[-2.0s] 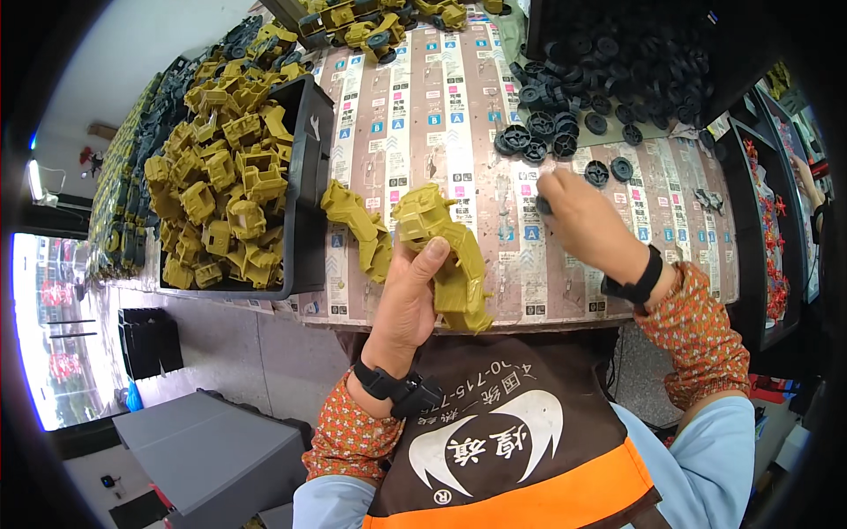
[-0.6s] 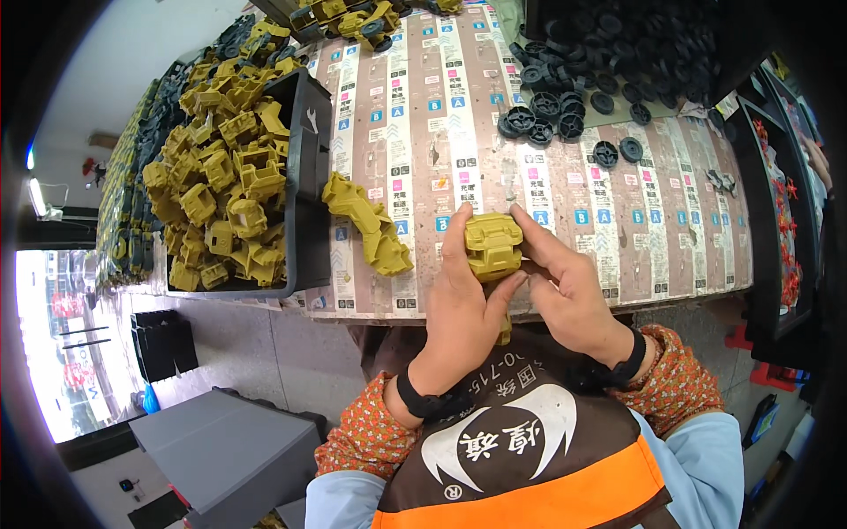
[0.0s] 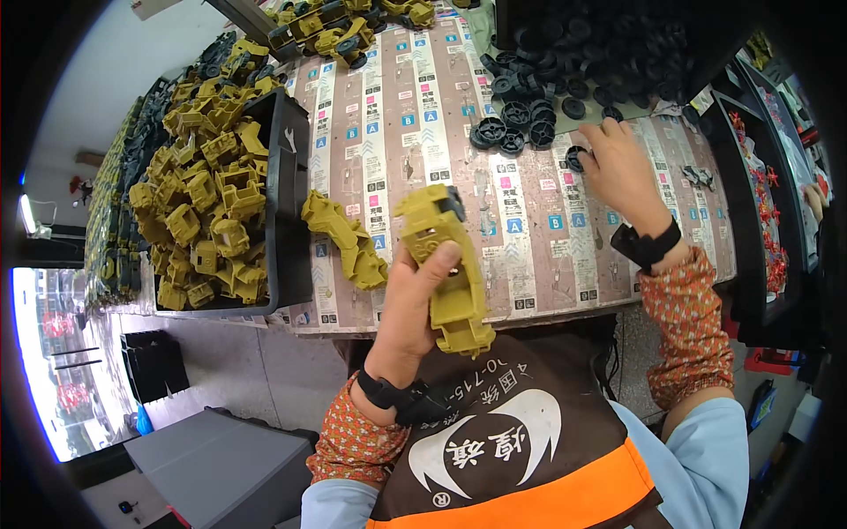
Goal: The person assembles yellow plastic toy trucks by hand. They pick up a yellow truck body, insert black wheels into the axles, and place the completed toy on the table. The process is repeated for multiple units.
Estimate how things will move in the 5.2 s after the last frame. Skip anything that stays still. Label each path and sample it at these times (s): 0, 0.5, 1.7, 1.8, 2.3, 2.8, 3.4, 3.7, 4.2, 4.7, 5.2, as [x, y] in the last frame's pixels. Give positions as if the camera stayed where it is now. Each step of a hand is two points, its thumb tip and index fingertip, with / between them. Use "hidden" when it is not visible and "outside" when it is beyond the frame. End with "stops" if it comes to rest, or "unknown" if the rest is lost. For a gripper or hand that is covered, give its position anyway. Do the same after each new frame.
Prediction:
yellow toy truck body: [445, 268] [416, 249] [417, 257] [418, 259] [410, 259] [412, 262] [415, 269] [418, 272] [468, 272] [459, 232] [462, 242]
black toy wheel: [455, 202] [395, 186] [400, 196] [402, 200] [386, 200] [388, 203] [405, 213] [410, 214] [464, 244] [515, 273] [508, 285]
black toy wheel: [577, 159] [491, 250] [470, 266] [471, 265] [471, 262] [473, 264] hidden hidden hidden [417, 243] [416, 240]
left hand: [455, 249]/[446, 223] [409, 225]/[409, 206] [426, 241]/[407, 222] [428, 244]/[407, 224] [420, 247]/[398, 223] [422, 249]/[399, 225] [450, 269]/[414, 238] [456, 272]/[420, 240] [477, 256]/[458, 213] [372, 222]/[427, 202] [387, 222]/[430, 204]
right hand: [585, 156]/[583, 141] [503, 252]/[498, 228] [485, 272]/[474, 245] [485, 276]/[474, 248] [488, 277]/[478, 246] [488, 279]/[477, 249] [500, 305]/[474, 270] [493, 305]/[479, 274] [513, 222]/[495, 173] [525, 220]/[515, 235] [521, 240]/[507, 246]

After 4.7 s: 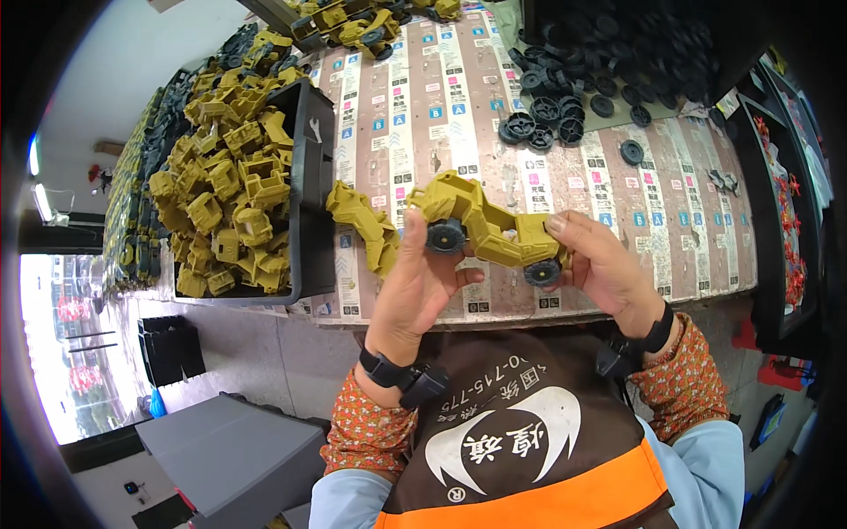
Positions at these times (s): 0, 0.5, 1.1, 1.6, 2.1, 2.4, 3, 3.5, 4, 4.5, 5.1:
yellow toy truck body: [487, 227] [489, 237] [465, 252] [485, 270] [487, 276] [495, 275] [485, 277] [433, 256] [419, 246] [424, 252] [418, 139]
black toy wheel: [541, 271] [534, 283] hidden hidden hidden hidden hidden hidden hidden hidden [466, 180]
black toy wheel: [445, 237] [446, 234] hidden hidden [457, 245] [464, 248] [456, 253] hidden hidden hidden [372, 145]
black toy wheel: [631, 152] [631, 152] [634, 151] [527, 218] [519, 228] [521, 239] [467, 217] [423, 201] [392, 191] [408, 203] hidden
black toy wheel: [520, 126] [520, 126] [520, 126] [520, 126] [520, 126] [520, 126] [520, 126] [526, 124] [486, 254] hidden hidden
left hand: [398, 214]/[455, 195] [414, 214]/[458, 198] [400, 220]/[449, 195] [482, 244]/[464, 203] [495, 259]/[462, 208] [511, 265]/[468, 211] [504, 275]/[462, 216] [440, 234]/[409, 206] [414, 219]/[390, 203] [451, 237]/[362, 209] [384, 232]/[342, 203]
right hand: [554, 217]/[542, 232] [549, 238]/[534, 243] [635, 160]/[634, 133] [536, 237]/[519, 196] [527, 244]/[517, 204] [532, 264]/[520, 227] [527, 243]/[504, 228] [532, 131]/[530, 113] [499, 269]/[485, 239] [512, 303]/[487, 261] [448, 155]/[446, 151]

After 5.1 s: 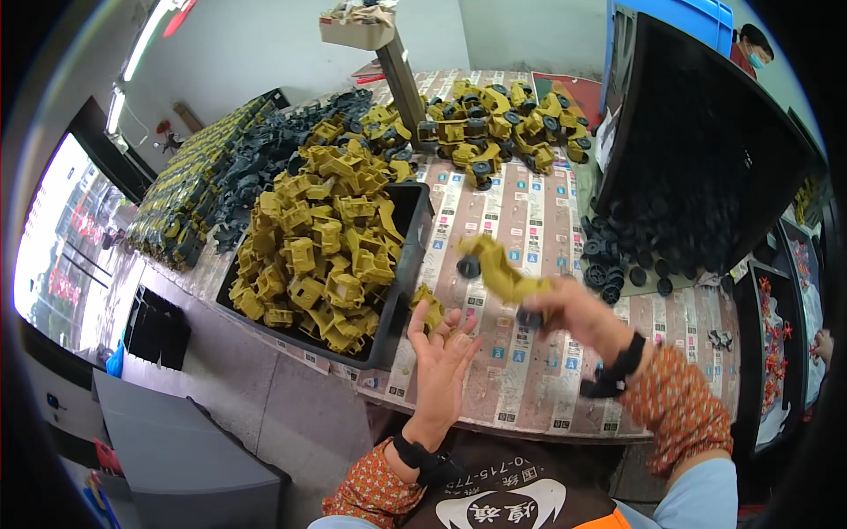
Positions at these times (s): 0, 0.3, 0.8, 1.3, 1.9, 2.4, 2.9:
yellow toy truck body: [504, 275] [490, 104] hidden hidden hidden hidden hidden
yellow toy truck body: [427, 308] [427, 308] [430, 335] [474, 379] [500, 384] [498, 385] [509, 389]
black toy wheel: [568, 286] [568, 286] [568, 286] [568, 286] [566, 280] [526, 356] [528, 358]
left hand: [466, 339]/[432, 303] [455, 349]/[446, 320] [407, 357]/[401, 348] [474, 360]/[475, 324] [486, 355]/[495, 335] [474, 355]/[502, 350] [506, 370]/[499, 342]
right hand: [525, 296]/[520, 290] [498, 121]/[513, 111] [426, 317]/[437, 276] [489, 369]/[477, 306] [570, 287]/[568, 271] [533, 366]/[524, 337] [531, 375]/[526, 340]

